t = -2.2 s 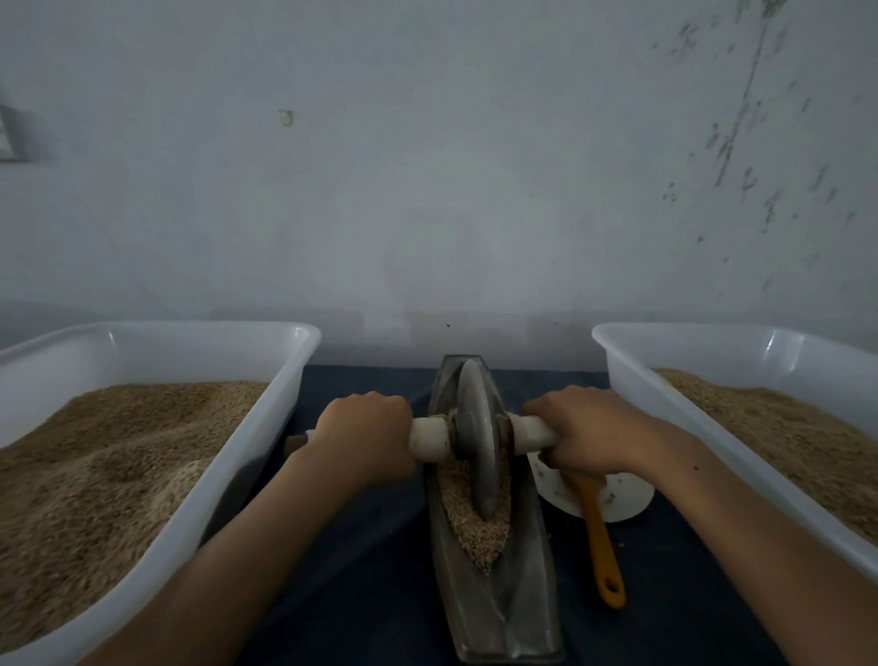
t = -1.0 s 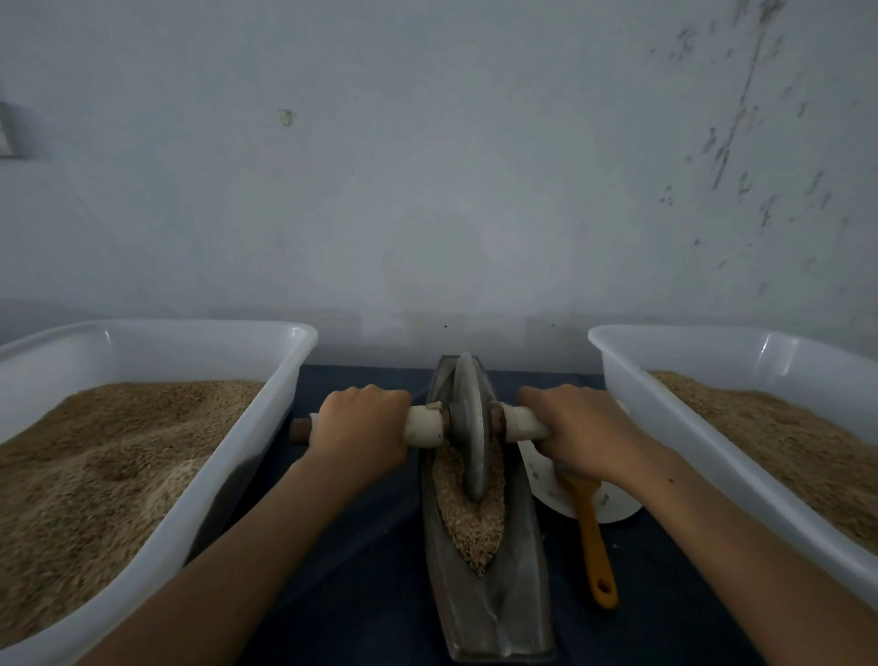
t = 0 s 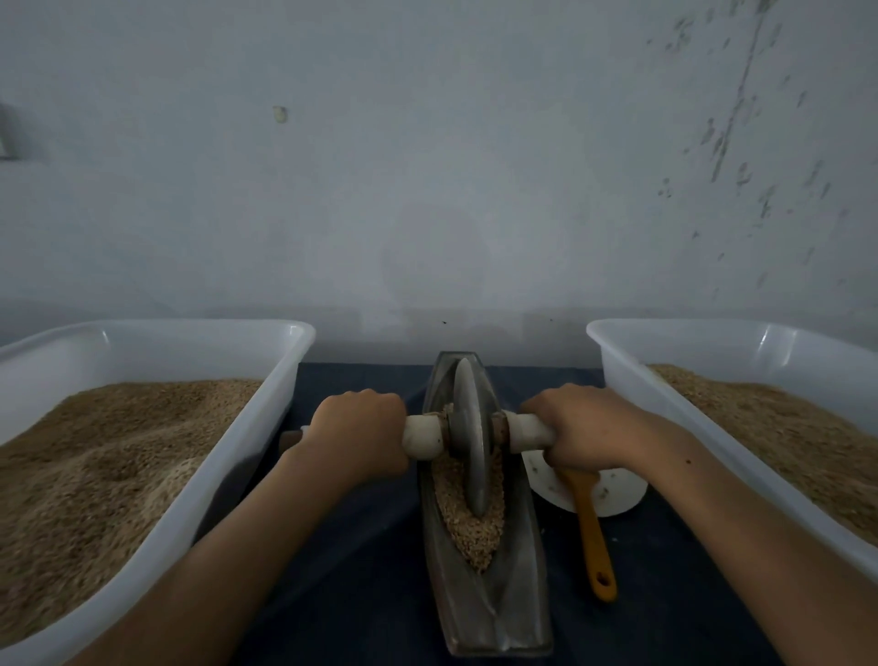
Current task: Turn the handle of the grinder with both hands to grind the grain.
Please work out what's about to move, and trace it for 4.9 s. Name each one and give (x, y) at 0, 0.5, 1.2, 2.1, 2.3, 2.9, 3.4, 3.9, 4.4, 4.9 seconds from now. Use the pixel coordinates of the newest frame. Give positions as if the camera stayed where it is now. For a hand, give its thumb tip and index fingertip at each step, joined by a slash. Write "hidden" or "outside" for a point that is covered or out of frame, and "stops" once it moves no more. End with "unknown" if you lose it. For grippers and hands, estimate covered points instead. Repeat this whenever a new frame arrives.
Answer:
left hand: (405, 444)/(395, 423) (409, 422)/(402, 403) (406, 418)/(400, 399) (399, 446)/(394, 422) (401, 429)/(399, 410) (402, 435)/(398, 413) (403, 424)/(401, 405) (408, 412)/(401, 391) (401, 419)/(400, 401) (393, 422)/(394, 401)
right hand: (542, 449)/(525, 435) (533, 432)/(527, 421) (529, 425)/(525, 415) (537, 452)/(524, 438) (531, 432)/(525, 426) (532, 439)/(522, 430) (531, 438)/(524, 428) (522, 418)/(521, 404) (527, 443)/(520, 431) (534, 450)/(523, 432)

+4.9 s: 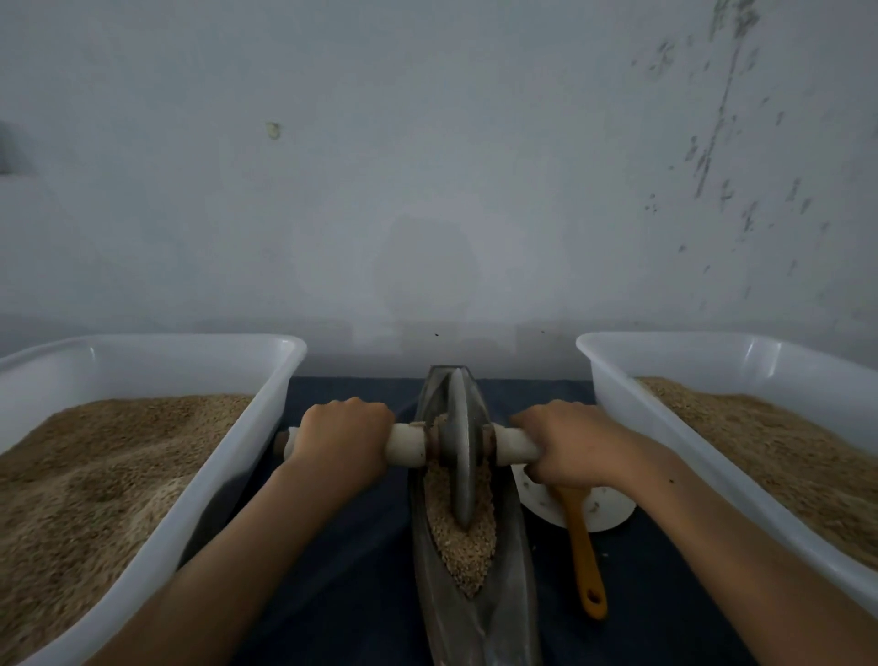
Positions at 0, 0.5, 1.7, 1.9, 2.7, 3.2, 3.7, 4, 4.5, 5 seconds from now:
right hand: (525, 465)/(515, 447) (512, 431)/(507, 419) (520, 457)/(509, 445) (513, 433)/(507, 423) (513, 432)/(504, 419) (517, 444)/(511, 439) (523, 465)/(510, 447) (518, 435)/(511, 429) (525, 464)/(514, 449) (522, 438)/(516, 431)

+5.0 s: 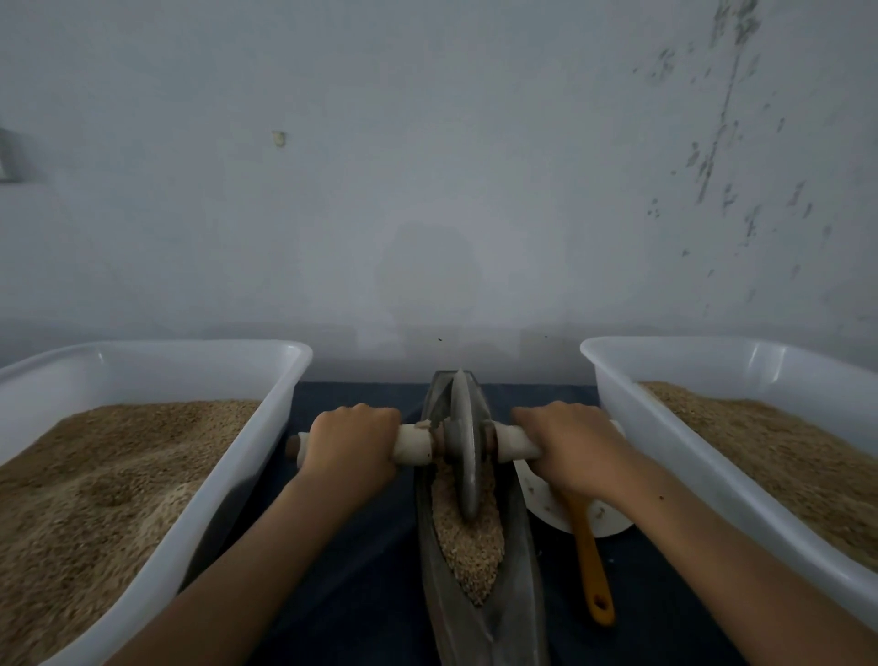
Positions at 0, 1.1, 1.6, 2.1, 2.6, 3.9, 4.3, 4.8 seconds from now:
right hand: (527, 443)/(521, 436) (511, 449)/(515, 439) (528, 459)/(511, 447) (520, 439)/(513, 430) (522, 433)/(504, 419) (530, 471)/(517, 454) (519, 438)/(513, 427) (521, 438)/(513, 431)

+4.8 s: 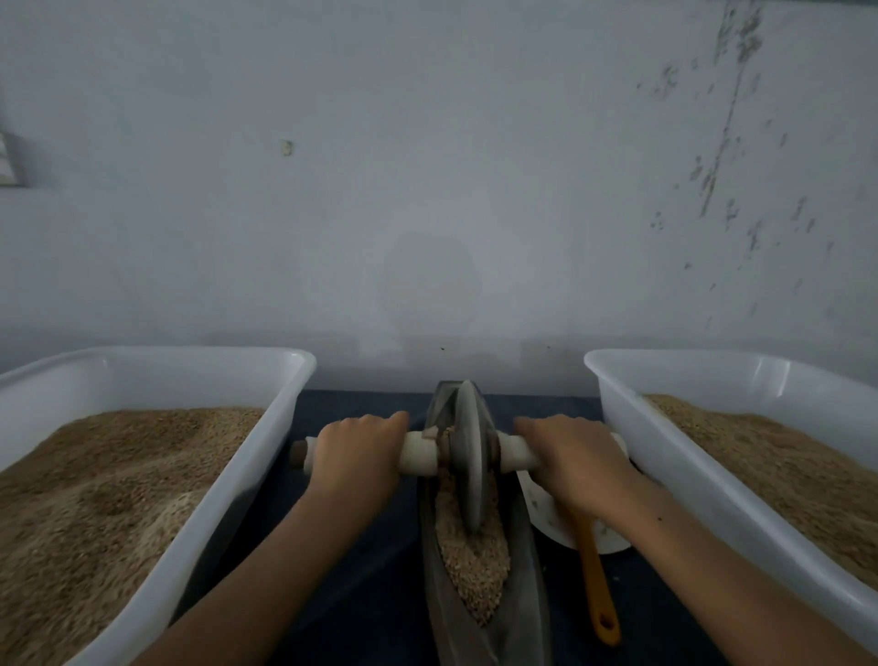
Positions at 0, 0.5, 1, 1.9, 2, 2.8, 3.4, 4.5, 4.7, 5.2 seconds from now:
metal grinding wheel with white handles: (471, 453) (475, 467) (471, 457) (473, 468) (473, 469) (473, 470) (472, 472) (468, 452) stops
left hand: (407, 443)/(404, 422) (401, 463)/(399, 441) (406, 448)/(404, 426) (400, 462)/(398, 437) (400, 466)/(396, 441) (401, 464)/(399, 439) (397, 479)/(390, 452) (401, 444)/(398, 426) stops
right hand: (525, 451)/(516, 444) (538, 486)/(524, 468) (526, 458)/(520, 450) (535, 489)/(521, 468) (534, 491)/(522, 470) (531, 489)/(516, 469) (535, 492)/(518, 468) (518, 451)/(511, 443) (522, 458)/(515, 451) (522, 450)/(514, 444)

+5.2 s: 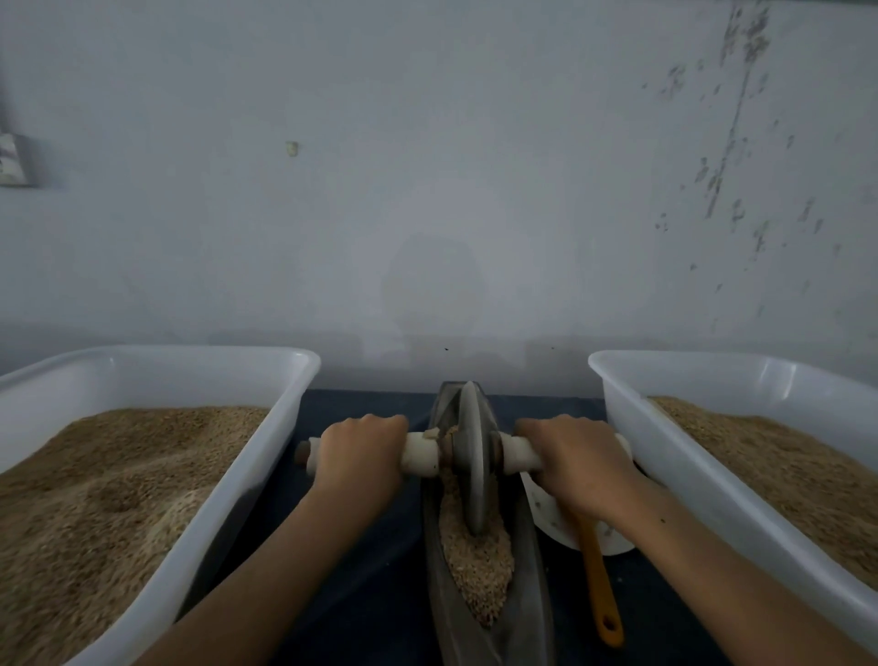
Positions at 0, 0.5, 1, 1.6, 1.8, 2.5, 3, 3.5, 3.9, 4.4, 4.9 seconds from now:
metal grinding wheel with white handles: (475, 453) (475, 473) (474, 462) (474, 453) (475, 471) (474, 468) (473, 450) (477, 464) (477, 467) (474, 456) (475, 468)
left hand: (401, 447)/(398, 429) (396, 480)/(391, 451) (399, 457)/(395, 436) (403, 445)/(402, 426) (396, 480)/(391, 451) (399, 474)/(394, 449) (407, 444)/(403, 426) (401, 461)/(397, 442) (402, 467)/(394, 446) (405, 451)/(405, 430) (403, 468)/(399, 445)
right hand: (526, 451)/(517, 445) (538, 491)/(526, 473) (529, 470)/(521, 459) (523, 452)/(520, 444) (534, 484)/(523, 468) (532, 490)/(522, 468) (522, 448)/(521, 444) (527, 470)/(520, 460) (531, 474)/(518, 457) (524, 450)/(517, 446) (529, 480)/(521, 465)

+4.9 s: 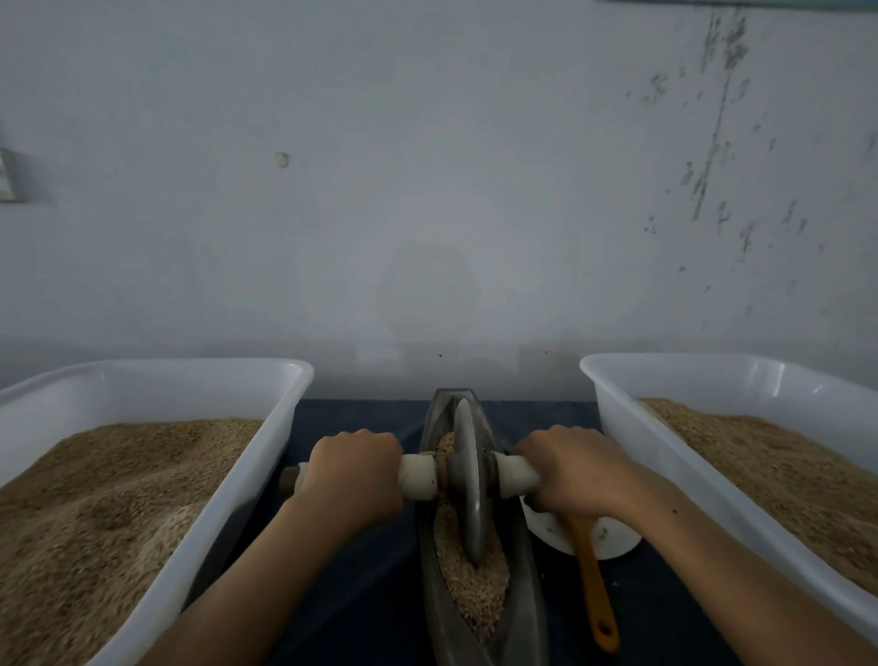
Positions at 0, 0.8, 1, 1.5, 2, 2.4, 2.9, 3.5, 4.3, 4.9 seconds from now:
left hand: (397, 477)/(393, 454) (399, 464)/(396, 445) (404, 456)/(399, 439) (400, 464)/(397, 446) (392, 494)/(387, 463) (398, 461)/(395, 441) (396, 467)/(391, 449) (391, 480)/(386, 455) (391, 479)/(386, 456) (393, 489)/(385, 461)
right hand: (523, 486)/(515, 471) (523, 468)/(510, 455) (517, 453)/(510, 442) (520, 462)/(503, 446) (529, 496)/(513, 472) (520, 458)/(508, 450) (523, 472)/(508, 456) (527, 493)/(514, 472) (524, 479)/(511, 464) (530, 495)/(514, 474)

